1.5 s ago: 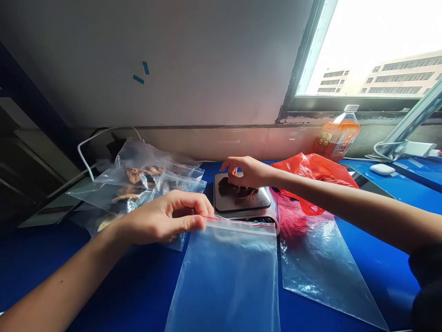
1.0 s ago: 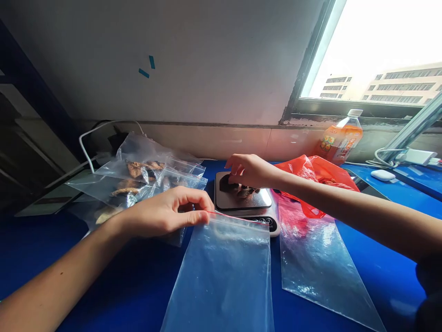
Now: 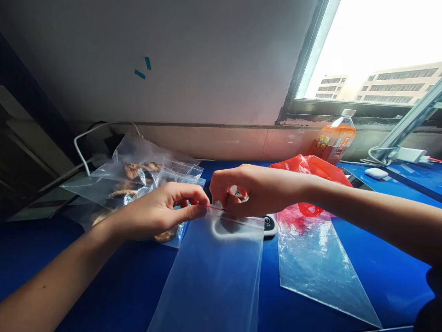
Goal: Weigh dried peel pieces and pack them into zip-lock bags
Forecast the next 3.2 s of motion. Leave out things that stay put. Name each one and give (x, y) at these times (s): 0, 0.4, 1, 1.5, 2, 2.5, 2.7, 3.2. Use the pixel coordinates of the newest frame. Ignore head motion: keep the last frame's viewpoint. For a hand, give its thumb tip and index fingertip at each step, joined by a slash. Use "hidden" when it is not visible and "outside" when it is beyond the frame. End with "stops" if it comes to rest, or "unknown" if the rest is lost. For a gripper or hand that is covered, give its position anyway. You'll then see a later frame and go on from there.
clear zip-lock bag: (213, 273) (218, 269) (220, 266) (224, 264) (210, 262) (236, 275) (243, 271) (276, 290)
broad dark dried peel piece: (229, 221) (229, 280) (231, 283) (233, 284) (204, 317) hidden hidden hidden
small tan dried peel piece: hidden (220, 231) (232, 250) (235, 250) (209, 292) hidden hidden hidden
bunch of dark dried peel: (243, 192) (243, 192) (242, 193) (238, 183) (207, 253) hidden hidden hidden
left hand: (210, 210)/(203, 217) (208, 206)/(202, 213) (211, 201)/(201, 213) (213, 200)/(202, 210) (216, 197)/(204, 206) (219, 212)/(215, 221) (221, 212)/(228, 211) (248, 249)/(265, 256)
right hand: (230, 210)/(219, 206) (223, 187)/(214, 184) (247, 189)/(234, 191) (244, 170)/(230, 173) (222, 206)/(212, 200) (263, 224)/(273, 235) (271, 223)/(267, 221) (271, 247)/(258, 225)

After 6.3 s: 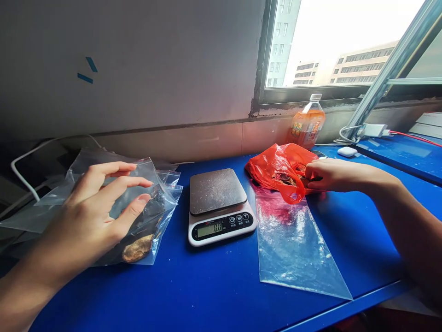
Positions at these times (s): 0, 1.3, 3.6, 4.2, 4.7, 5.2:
pointed dried peel piece: hidden (227, 178) (216, 183) stops
curled dried peel piece: hidden hidden (294, 144) (235, 190) (230, 193) (230, 193)
left hand: (143, 193)/(146, 188) (164, 206)/(168, 199) (175, 225)/(180, 216) (176, 225)/(182, 216) (175, 228)/(183, 218) (177, 229)/(188, 205)

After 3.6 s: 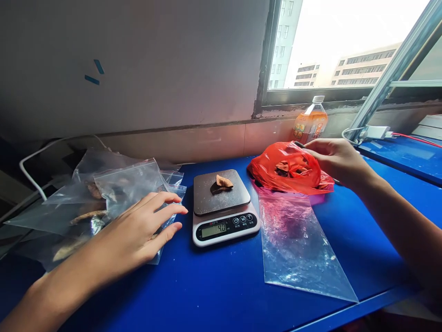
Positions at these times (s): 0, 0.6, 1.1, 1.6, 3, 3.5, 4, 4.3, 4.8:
curled dried peel piece: (298, 145) (239, 191) (234, 193) stops
oval tan dried peel piece: hidden hidden hidden hidden hidden hidden hidden (309, 155) (218, 195)
left hand: (180, 224)/(185, 216) (180, 224)/(187, 216) (180, 227)/(187, 218) (182, 228)/(193, 205) (180, 231)/(193, 214) (180, 231)/(193, 215) (180, 233)/(192, 217) (181, 232)/(193, 217) (180, 227)/(190, 214)
right hand: (297, 153)/(298, 158) (254, 193)/(248, 194) (288, 160)/(284, 160) (271, 180)/(274, 184) (295, 185)/(297, 187) (286, 185)/(285, 187) (290, 182)/(293, 184) (322, 154)/(316, 154) (227, 200)/(221, 210)

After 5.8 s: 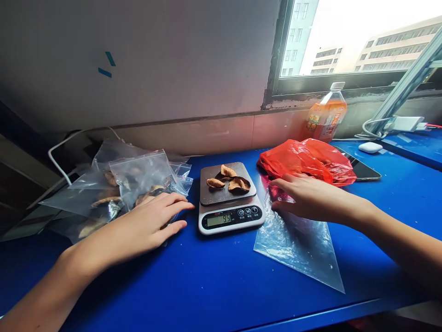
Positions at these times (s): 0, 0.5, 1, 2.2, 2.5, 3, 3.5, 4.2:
clear zip-lock bag: (297, 232) (308, 243) stops
red plastic bag of peel: (306, 163) (289, 164) (295, 163) (333, 154) (332, 153) (335, 147) (313, 162) (313, 162)
left hand: (186, 221)/(194, 209) (185, 223)/(192, 209) (185, 215)/(193, 204) (272, 160)/(283, 175) (271, 178)/(281, 189) (300, 193)/(314, 196) (304, 204)/(312, 207) (214, 192)/(237, 180)
right hand: (275, 202)/(274, 191) (297, 161)/(294, 165) (275, 153)/(275, 154) (301, 162)/(295, 166) (322, 158)/(323, 163) (304, 175)/(301, 177) (299, 163)/(302, 170) (329, 146)/(327, 152)

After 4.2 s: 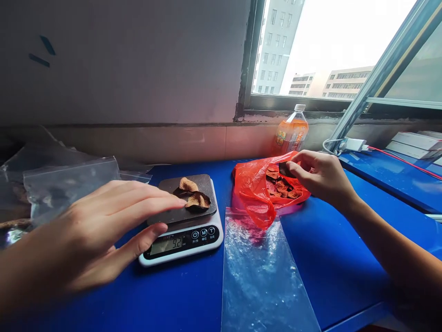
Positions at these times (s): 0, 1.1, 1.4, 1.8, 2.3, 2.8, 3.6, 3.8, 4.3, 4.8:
clear zip-lock bag: (262, 275) (262, 275) (262, 275) (262, 275) (260, 273) (223, 288) outside outside outside outside
flat dark dried peel piece: (285, 169) (154, 203) (173, 212) (171, 217) stops
left hand: (154, 220)/(183, 205) (137, 206)/(140, 205) (157, 219)/(164, 223) (144, 214)/(151, 220) (145, 225)/(156, 226) (139, 224)/(156, 220) (180, 294)/(182, 318) (168, 296)/outside (123, 300)/(148, 300) unknown
right hand: (289, 166)/(289, 171) (252, 218)/(250, 223) (257, 219)/(255, 225) (247, 225)/(245, 219) (251, 214)/(244, 214) (251, 206)/(247, 202) (204, 291)/(198, 310) outside outside/(168, 329) (181, 284)/(151, 281)

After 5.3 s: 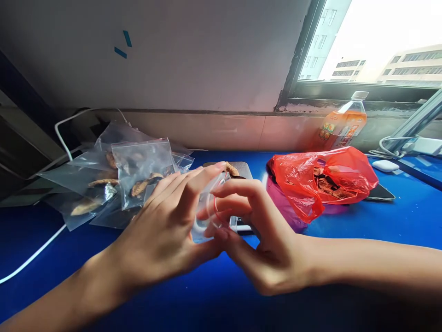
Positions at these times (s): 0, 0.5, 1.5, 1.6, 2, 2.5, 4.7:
clear zip-lock bag: (207, 214) (208, 234) (189, 190) (189, 188) (188, 186) (178, 183) (159, 187)
pointed dried peel piece: (232, 171) (232, 171) (229, 171) (229, 171) (228, 171) (215, 155) hidden
curled dried peel piece: (241, 185) (241, 185) (209, 185) (202, 189) hidden hidden hidden
left hand: (228, 233)/(225, 171) (223, 254)/(239, 195) (204, 204)/(202, 149) (203, 201)/(199, 146) (199, 200)/(197, 146) (195, 189)/(185, 143) unknown
right hand: (223, 230)/(220, 204) (214, 259)/(203, 260) (217, 181)/(220, 164) (218, 167)/(218, 154) (234, 168)/(228, 158) (229, 157)/(223, 151) (205, 174)/(216, 188)

